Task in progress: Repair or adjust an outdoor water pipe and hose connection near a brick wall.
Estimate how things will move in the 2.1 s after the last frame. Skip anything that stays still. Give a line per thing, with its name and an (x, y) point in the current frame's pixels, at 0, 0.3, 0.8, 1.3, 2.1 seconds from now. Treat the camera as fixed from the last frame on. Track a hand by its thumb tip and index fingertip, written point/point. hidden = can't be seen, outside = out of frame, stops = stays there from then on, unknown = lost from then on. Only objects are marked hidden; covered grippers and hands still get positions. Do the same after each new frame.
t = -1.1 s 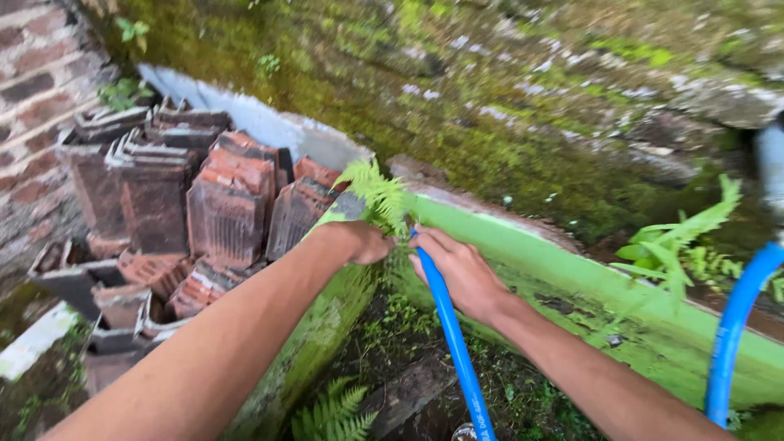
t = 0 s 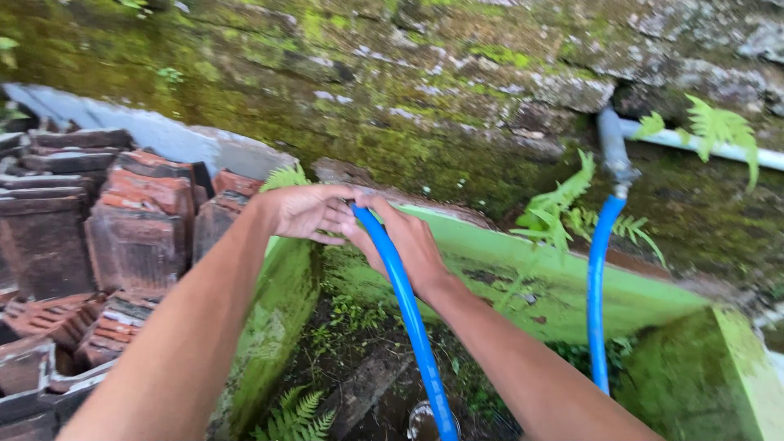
blue water hose: (415, 328) (420, 331) (479, 327) (465, 345) (453, 376)
left hand: (358, 195)/(359, 218) (379, 207)/(383, 238) (446, 200)/(449, 219) (457, 228)/(457, 240) (408, 216)/(402, 229)
right hand: (348, 233)/(359, 203) (370, 234)/(378, 218) (449, 228)/(457, 208) (444, 281)/(467, 251) (413, 273)/(419, 241)

